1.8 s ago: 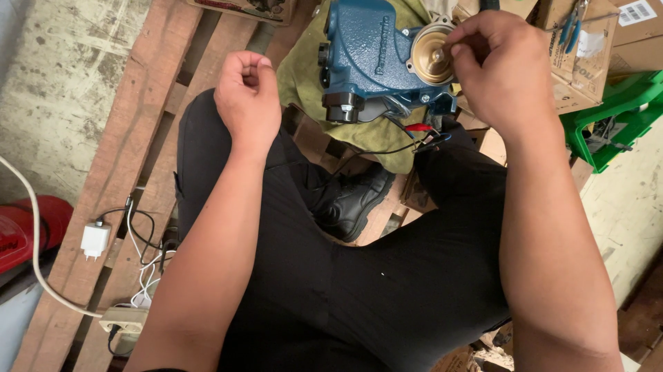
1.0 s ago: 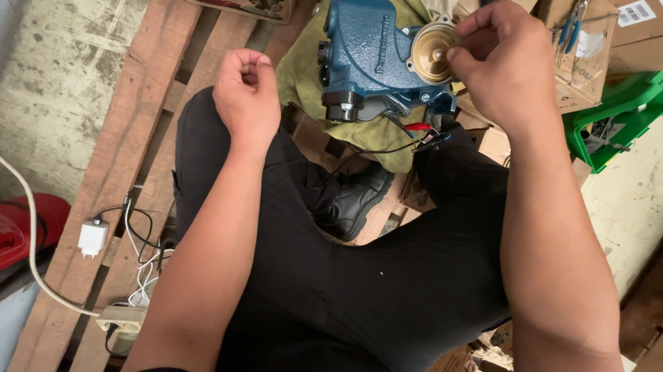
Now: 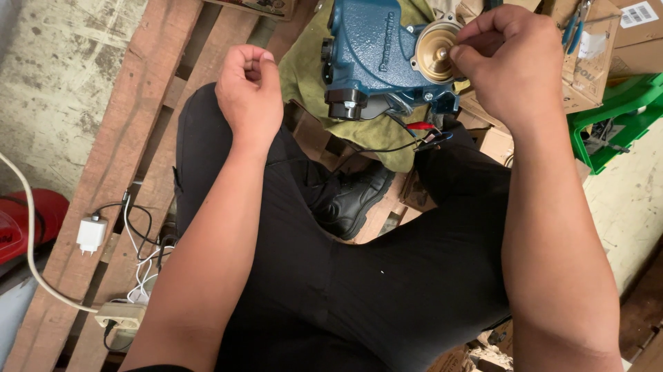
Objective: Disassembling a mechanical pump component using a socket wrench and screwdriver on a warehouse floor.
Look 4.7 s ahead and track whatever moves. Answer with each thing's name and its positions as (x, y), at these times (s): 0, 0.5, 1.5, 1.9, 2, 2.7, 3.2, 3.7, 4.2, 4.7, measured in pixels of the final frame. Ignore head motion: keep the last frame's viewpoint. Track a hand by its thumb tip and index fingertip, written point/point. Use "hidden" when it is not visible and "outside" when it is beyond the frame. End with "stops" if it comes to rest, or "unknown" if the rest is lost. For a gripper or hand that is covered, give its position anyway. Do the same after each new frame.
brown sandpaper piece: (477, 44) (477, 43) (470, 42) (466, 48) (465, 48) (461, 52) (460, 57) (455, 59) stops
right hand: (461, 50)/(460, 41) (461, 48)/(459, 41) (489, 26)/(487, 17) (481, 44)/(491, 34) (478, 43)/(490, 35) (473, 37)/(487, 36) (477, 42)/(474, 40) (468, 43)/(463, 42) stops

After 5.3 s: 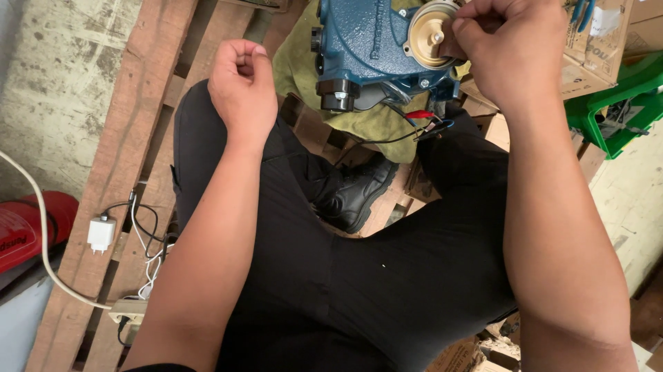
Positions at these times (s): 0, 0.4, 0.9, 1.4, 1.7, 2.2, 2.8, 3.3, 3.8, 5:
brown sandpaper piece: (448, 42) (447, 42) (451, 35) (446, 24) (444, 24) (450, 22) stops
right hand: (461, 22)/(456, 23) (461, 27)/(456, 26) (467, 33)/(461, 15) (467, 21)/(456, 13) (465, 20)/(450, 16) (481, 20)/(450, 13) (476, 13)/(452, 8) stops

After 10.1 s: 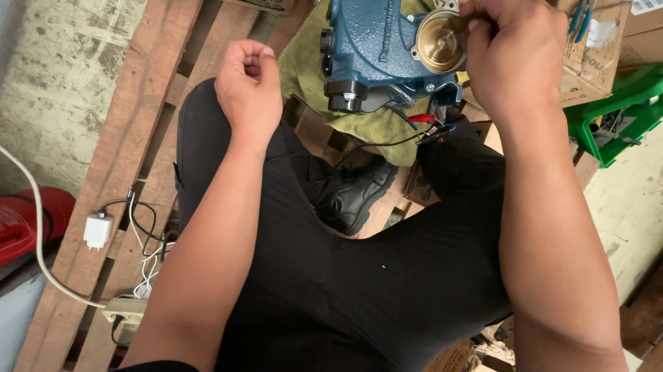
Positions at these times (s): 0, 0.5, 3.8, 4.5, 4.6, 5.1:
brown sandpaper piece: (460, 28) (460, 28) (551, 36) (608, 95) (611, 92) (648, 86)
black power plug with cord: (117, 319) (117, 319) (131, 319) (151, 184) (170, 169) (228, 168)
left hand: (265, 53)/(269, 58) (265, 53)/(268, 56) (112, 323)/(107, 307) (150, 198)/(148, 175) (169, 178)/(165, 158) (217, 29)/(209, 17)
right hand: (486, 25)/(464, 18) (488, 25)/(463, 19) (569, 29)/(559, 28) (624, 92)/(633, 74) (627, 87)/(638, 74) outside

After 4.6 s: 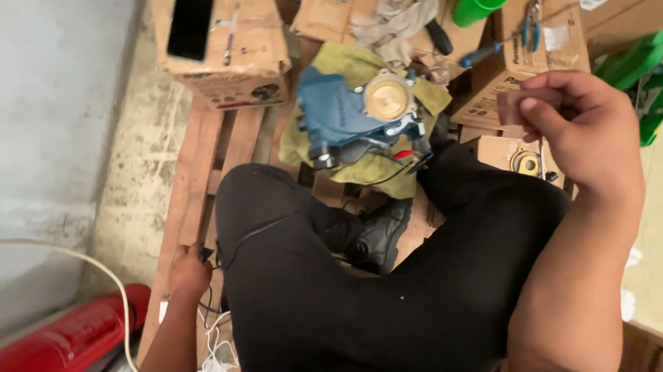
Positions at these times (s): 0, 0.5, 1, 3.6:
brown sandpaper piece: (518, 106) (542, 95) (546, 94) (527, 136)
black power plug with cord: (206, 253) (230, 244) (230, 244) hidden
left hand: (205, 261)/(201, 245) (209, 148)/(202, 142) (379, 95)/(377, 90) (391, 95)/(387, 81)
right hand: (529, 100)/(531, 88) (554, 85)/(560, 71) (560, 86)/(567, 70) (543, 127)/(541, 115)

